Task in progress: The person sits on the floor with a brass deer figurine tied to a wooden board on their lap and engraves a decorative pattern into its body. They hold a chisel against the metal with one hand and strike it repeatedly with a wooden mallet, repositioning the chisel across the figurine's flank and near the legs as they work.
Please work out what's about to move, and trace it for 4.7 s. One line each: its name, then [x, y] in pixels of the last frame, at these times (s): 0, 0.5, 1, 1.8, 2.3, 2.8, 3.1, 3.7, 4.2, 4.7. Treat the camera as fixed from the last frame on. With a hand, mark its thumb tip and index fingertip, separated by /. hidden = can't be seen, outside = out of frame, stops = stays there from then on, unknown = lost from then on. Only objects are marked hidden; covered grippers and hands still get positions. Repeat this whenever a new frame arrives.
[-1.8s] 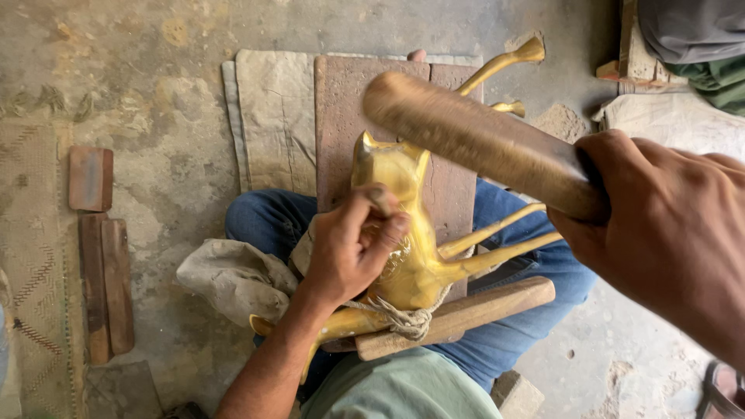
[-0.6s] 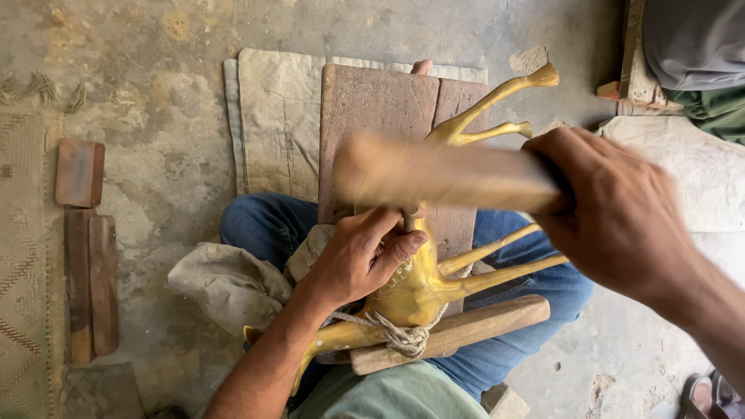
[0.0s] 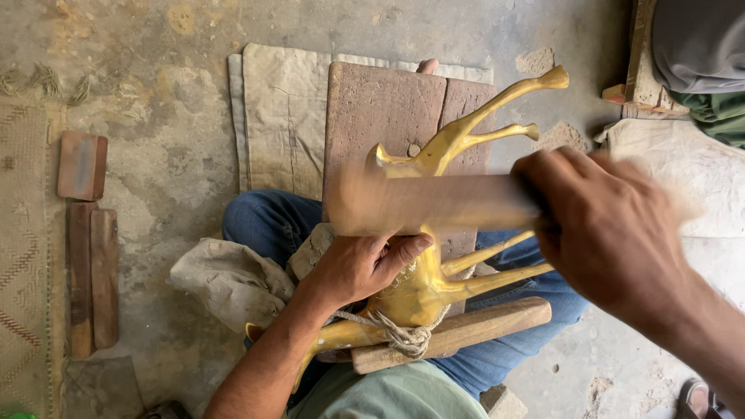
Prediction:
long wooden mallet: [489, 201] [480, 184] [513, 131] [561, 111] [522, 126] [497, 211] [488, 203] [494, 210] [531, 154] [483, 171]
small metal chisel: [417, 226] [419, 227] [419, 226] [419, 226] [419, 227] [416, 237] [418, 234] [418, 236] [413, 215] [414, 211]
left hand: [428, 244]/[420, 218] [430, 247]/[428, 221] [428, 248]/[427, 214] [428, 249]/[427, 218] [426, 251]/[427, 223] [428, 250]/[421, 230] [428, 255]/[423, 238] [430, 255]/[425, 235] [429, 235]/[422, 210] [428, 230]/[424, 200]
right hand: [524, 213]/[531, 173] [518, 205]/[532, 173] [509, 210]/[522, 171] [513, 212]/[536, 161] [520, 216]/[537, 182] [547, 230]/[558, 193] [559, 246]/[562, 198] [556, 260]/[560, 210] [536, 252]/[564, 187] [538, 195]/[544, 147]

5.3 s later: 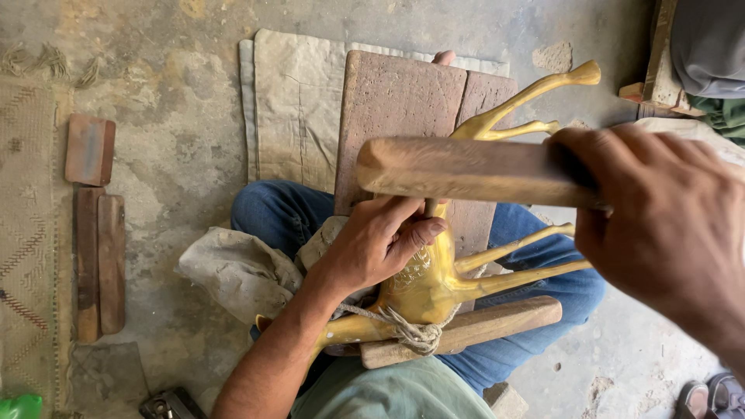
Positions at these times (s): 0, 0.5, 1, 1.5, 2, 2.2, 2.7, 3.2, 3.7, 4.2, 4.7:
long wooden mallet: [518, 173] [513, 177] [513, 181] [511, 174] [512, 177] [500, 163] [513, 186] [494, 174] [547, 233] [632, 298] [628, 296]
small metal chisel: [428, 211] [429, 215] [429, 218] [429, 217] [428, 217] [428, 213] [429, 219] [429, 218] [402, 225] [295, 265] [381, 215]
left hand: [444, 228]/[435, 207] [443, 228]/[431, 208] [441, 233]/[438, 206] [442, 234]/[438, 207] [440, 236]/[430, 218] [439, 235]/[436, 207] [437, 233]/[440, 201] [438, 242]/[425, 225] [423, 236]/[422, 223] [301, 265]/[299, 245] [408, 233]/[386, 196]
right hand: [584, 193]/[570, 139] [580, 196]/[571, 147] [575, 191]/[564, 149] [570, 184]/[558, 143] [581, 188]/[571, 143] [568, 189]/[560, 144] [578, 203]/[578, 148] [574, 228]/[566, 181] [618, 264]/[627, 228] [586, 286]/[596, 284] [582, 281]/[590, 283]

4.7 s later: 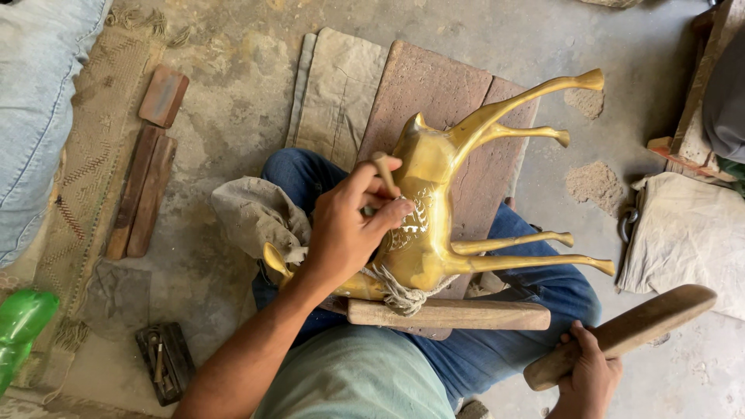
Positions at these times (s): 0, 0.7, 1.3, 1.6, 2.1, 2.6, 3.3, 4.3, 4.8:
long wooden mallet: [623, 335] [662, 123] [557, 97] [548, 116] [555, 106] [548, 148] [549, 144] [554, 157] [541, 158]
small metal chisel: [390, 184] [432, 162] [427, 168] [428, 169] [430, 173] [432, 179] [427, 177] [426, 183] [419, 183]
left hand: [411, 204]/[398, 169] [441, 184]/[430, 147] [441, 191]/[427, 165] [442, 194]/[428, 165] [441, 200]/[428, 167] [442, 203]/[431, 165] [437, 202]/[427, 168] [437, 206]/[424, 177] [435, 198]/[421, 172]
right hand: [578, 312]/[586, 317] [633, 194]/[658, 167] [594, 155]/[599, 85] [608, 166]/[588, 104] [605, 169]/[582, 111] [609, 175]/[592, 115] [608, 173]/[599, 111] [614, 176]/[596, 118] [605, 181]/[590, 114]

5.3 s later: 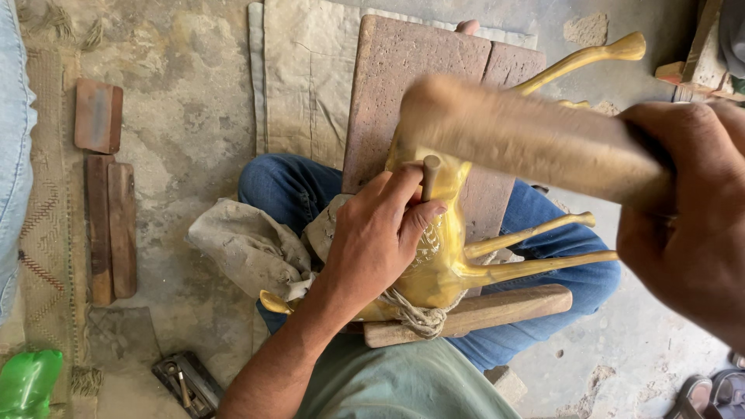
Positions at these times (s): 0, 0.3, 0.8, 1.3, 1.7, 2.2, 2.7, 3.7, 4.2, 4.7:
long wooden mallet: [570, 148] [610, 137] [598, 105] [571, 96] [537, 119] [396, 122] [441, 116] [537, 105] [519, 116] [733, 182]
small metal chisel: [428, 185] [409, 173] [423, 174] [417, 175] [387, 191] [385, 194] [395, 194] [418, 184] [414, 177] [315, 197]
left hand: [443, 206]/[426, 179] [432, 192]/[415, 178] [440, 198]/[424, 156] [435, 196]/[415, 183] [416, 194]/[393, 192] [412, 193]/[392, 197] [420, 197]/[403, 196] [438, 198]/[418, 183] [435, 197]/[412, 186] [342, 205]/[329, 197]
right hand: [657, 189]/[637, 120] [660, 180]/[638, 118] [652, 145]/[631, 88] [637, 152]/[626, 77] [593, 148]/[576, 97] [434, 82]/[425, 69] [505, 80]/[457, 53] [614, 100]/[570, 46] [598, 132]/[566, 84] [656, 240]/[698, 226]

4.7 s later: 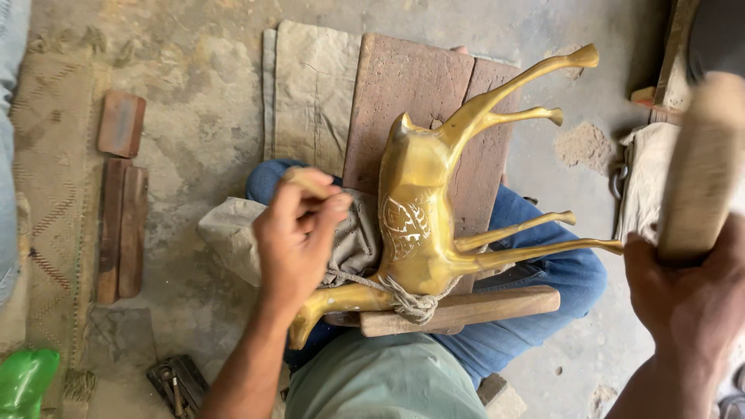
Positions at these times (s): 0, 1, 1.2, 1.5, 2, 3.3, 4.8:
long wooden mallet: [698, 180] [613, 286] [610, 288] [606, 289] [648, 285] [539, 122] [542, 114]
small metal chisel: [318, 190] [299, 254] [299, 250] [325, 214] [389, 153] [407, 176] [416, 171]
left hand: [342, 198]/[330, 190] [319, 259]/[309, 246] [319, 253]/[305, 235] [345, 219]/[329, 202] [407, 164]/[396, 135] [427, 179]/[420, 160] [433, 181]/[424, 162]
right hand: [635, 237]/[672, 223] [594, 265]/[592, 267] [593, 265]/[591, 267] [590, 267]/[586, 267] [607, 291]/[620, 286] [596, 124]/[550, 57] [601, 103]/[574, 56]

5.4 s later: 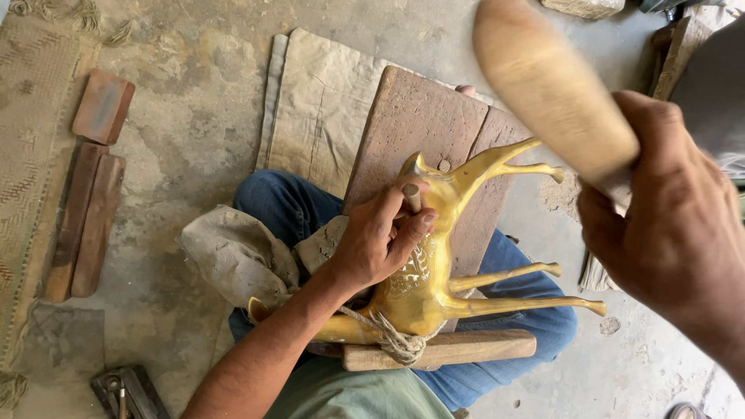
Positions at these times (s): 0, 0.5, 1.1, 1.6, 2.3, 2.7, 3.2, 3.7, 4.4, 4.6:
long wooden mallet: [570, 105] [580, 97] [538, 163] [621, 82] [546, 161] [534, 166] [505, 116] [513, 153] [507, 165] [552, 200]
small metal chisel: [414, 204] [414, 203] [415, 209] [412, 201] [414, 203] [401, 209] [400, 206] [398, 206] [400, 207] [394, 205]
left hand: [431, 220]/[426, 197] [430, 220]/[425, 199] [430, 218]/[426, 197] [429, 217]/[423, 200] [429, 219]/[420, 209] [416, 216]/[410, 208] [418, 216]/[411, 205] [417, 214]/[411, 202] [417, 214]/[415, 202] [407, 205]/[409, 184]
right hand: [594, 178]/[605, 111] [591, 167]/[606, 102] [596, 157]/[573, 117] [591, 166]/[622, 97] [602, 172]/[590, 128] [603, 175]/[584, 122] [574, 153]/[560, 94] [564, 153]/[545, 114] [578, 172]/[551, 128] [615, 212]/[603, 168]

